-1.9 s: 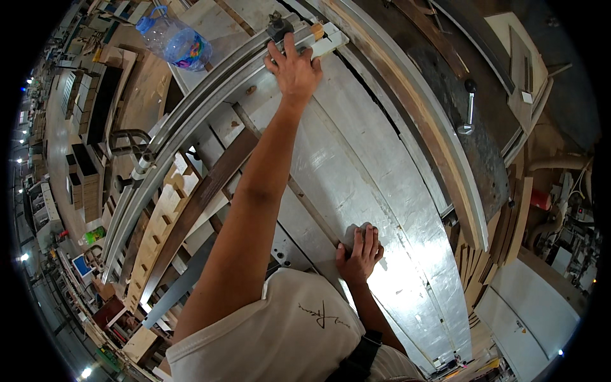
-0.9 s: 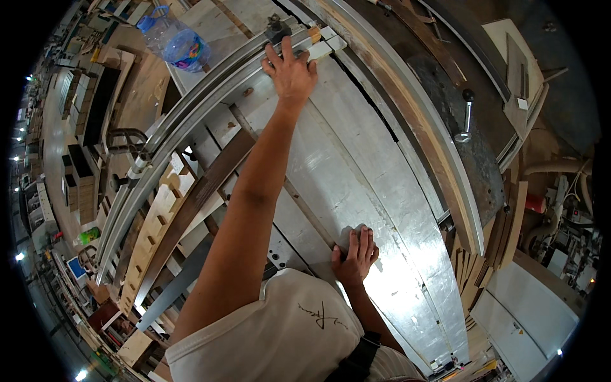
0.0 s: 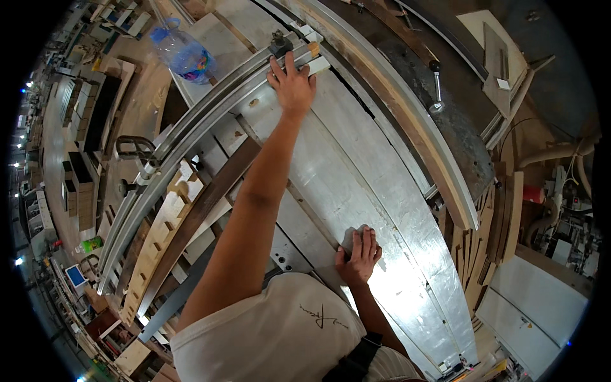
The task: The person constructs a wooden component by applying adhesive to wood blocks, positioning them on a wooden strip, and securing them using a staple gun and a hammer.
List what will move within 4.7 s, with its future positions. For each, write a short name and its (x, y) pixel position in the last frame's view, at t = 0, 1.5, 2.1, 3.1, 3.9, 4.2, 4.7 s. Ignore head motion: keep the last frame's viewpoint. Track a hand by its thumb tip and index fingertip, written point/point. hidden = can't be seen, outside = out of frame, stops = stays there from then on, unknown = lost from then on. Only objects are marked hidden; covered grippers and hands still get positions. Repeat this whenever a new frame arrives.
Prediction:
oblong white-faced wood piece: (318, 65) hidden hidden (254, 116) stops
metal sliding saw table: (353, 205) (352, 237) (352, 227) stops
left hand: (313, 78)/(308, 69) (304, 276)/(304, 270) (344, 253)/(342, 247) (339, 260)/(339, 255) (198, 304)/(180, 305) (187, 306)/(177, 305) (172, 272)/(158, 262)
right hand: (342, 249)/(356, 233) (348, 240)/(361, 224) (355, 236)/(369, 220) (360, 232)/(372, 215) (369, 212)/(379, 197) (365, 223)/(377, 208) (344, 241)/(361, 224)

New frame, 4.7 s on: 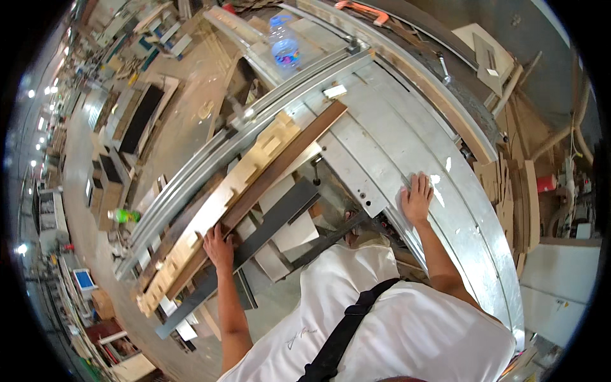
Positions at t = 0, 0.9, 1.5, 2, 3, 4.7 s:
long dark brown wooden strip: (260, 184) (270, 203) (325, 191) (483, 30) outside (418, 30)
left hand: (232, 236)/(219, 224) (216, 232)/(213, 234) (300, 135)/(290, 135) (336, 141)/(328, 120) (320, 194)/(308, 178) (337, 189)/(322, 171)
right hand: (406, 191)/(417, 176) (411, 191)/(418, 177) (343, 152)/(325, 117) (492, 37)/(477, 4) outside (528, 79)/(498, 37)

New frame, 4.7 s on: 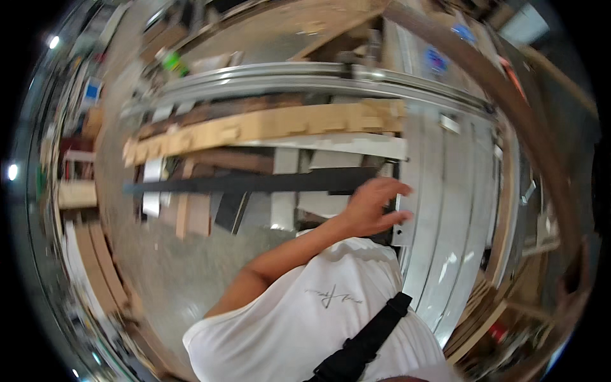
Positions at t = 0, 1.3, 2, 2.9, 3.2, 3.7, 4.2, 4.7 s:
long dark brown wooden strip: (544, 153) (311, 163) (369, 371) stops
small white-faced wood block: (493, 110) (493, 110) (493, 138) (403, 240) (388, 295) (388, 366) (392, 376) (391, 377)
small white-faced wood block: (492, 102) (492, 102) (492, 102) (378, 208) (368, 241) (377, 284) hidden hidden
left hand: (406, 218)/(406, 192) (229, 154)/(217, 154) (263, 161)/(252, 156) (409, 224)/(412, 215) (393, 275)/(389, 272) (390, 330)/(391, 328) (392, 353)/(396, 347) (392, 356)/(396, 353)
right hand: (568, 280)/(583, 243) (406, 162)/(410, 150) (492, 146)/(495, 143) (401, 241)/(400, 238) (386, 289)/(385, 287) (388, 358)/(389, 359) (389, 371)/(395, 375) outside

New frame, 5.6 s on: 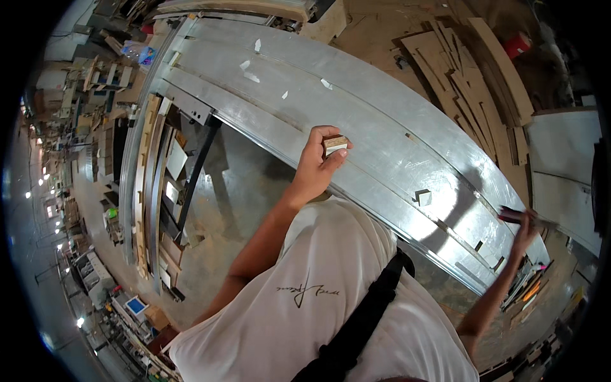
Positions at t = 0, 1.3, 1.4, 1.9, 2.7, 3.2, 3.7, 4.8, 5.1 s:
red and black utility knife: (520, 217) (315, 193) (335, 182) (341, 189) (410, 211) (371, 184) (269, 173) (186, 126) (170, 129)
small white-faced wood block: (423, 198) (423, 198) (423, 198) (423, 198) (399, 188) (346, 165) (237, 163) (166, 133) (152, 136)
small white-faced wood block: (335, 146) (314, 186) (315, 182) (315, 182) (363, 185) (331, 177) (301, 169) hidden hidden
left hand: (344, 148)/(339, 135) (315, 205)/(286, 184) (312, 210)/(287, 182) (311, 206)/(298, 178) (368, 187)/(378, 177) (342, 173)/(345, 167) (235, 173)/(239, 152) (167, 139)/(162, 134) (152, 141)/(147, 137)
right hand: (526, 216)/(527, 212) (317, 209)/(327, 200) (325, 194)/(336, 189) (315, 191)/(319, 190) (401, 199)/(402, 175) (351, 172)/(353, 157) (243, 170)/(248, 154) (173, 130)/(175, 127) (160, 133)/(161, 130)

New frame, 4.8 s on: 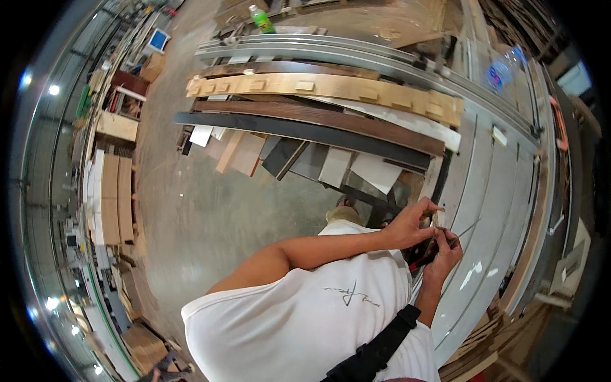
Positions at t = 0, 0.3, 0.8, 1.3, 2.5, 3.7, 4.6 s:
light wooden strip with attached blocks: (329, 90) (329, 90) (329, 90) (329, 90) (329, 90) (350, 95) (482, 274)
red and black utility knife: (441, 247) (441, 216) (416, 190) (390, 164) (407, 166) (411, 226) (365, 372)
small white-faced wood block: (439, 220) (435, 183) (396, 156) (385, 145) (390, 152) (425, 200) (380, 378)
small white-faced wood block: hidden hidden hidden (373, 136) hidden (411, 203) (378, 376)
left hand: (433, 229)/(438, 208) (432, 197)/(434, 176) (398, 171)/(399, 166) (380, 155)/(380, 143) (389, 156)/(399, 169) (302, 97)/(313, 74) (427, 238)/(478, 228)
right hand: (441, 229)/(443, 230) (439, 200)/(442, 202) (412, 178)/(419, 171) (387, 172)/(395, 176) (389, 166)/(398, 159) (411, 208)/(427, 207) (381, 374)/(380, 375)

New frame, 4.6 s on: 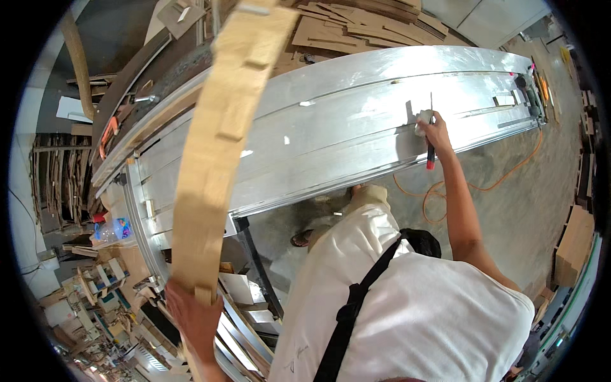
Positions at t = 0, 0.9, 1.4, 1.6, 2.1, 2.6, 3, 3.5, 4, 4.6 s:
light wooden strip with attached blocks: (208, 181) (343, 131) (344, 135) (343, 116) (342, 112) (347, 138) (345, 131) (344, 129) (354, 123) (354, 123)
red and black utility knife: (431, 141) (488, 138) (489, 107) (483, 97) (485, 107) stops
small white-faced wood block: (423, 122) (468, 118) (468, 118) (468, 118) (479, 112) (469, 87) (416, 98) (400, 105) (413, 121) (420, 119)
small white-faced wood block: (420, 131) hidden hidden (436, 69) stops
left hand: (211, 298)/(172, 275) (309, 149)/(307, 119) (308, 153)/(302, 122) (297, 141)/(289, 114) (299, 134)/(284, 119) (330, 144)/(321, 132) (371, 132)/(362, 116) (394, 125)/(387, 107) (401, 141)/(397, 121) (412, 140)/(408, 121)
right hand: (419, 122)/(423, 117) (489, 131)/(494, 128) (488, 107)/(491, 97) (488, 97)/(490, 90) (473, 119)/(476, 113) (463, 102)/(465, 91) (412, 118)/(406, 95) (404, 121)/(396, 94) (421, 129)/(413, 120) (420, 134)/(415, 124)

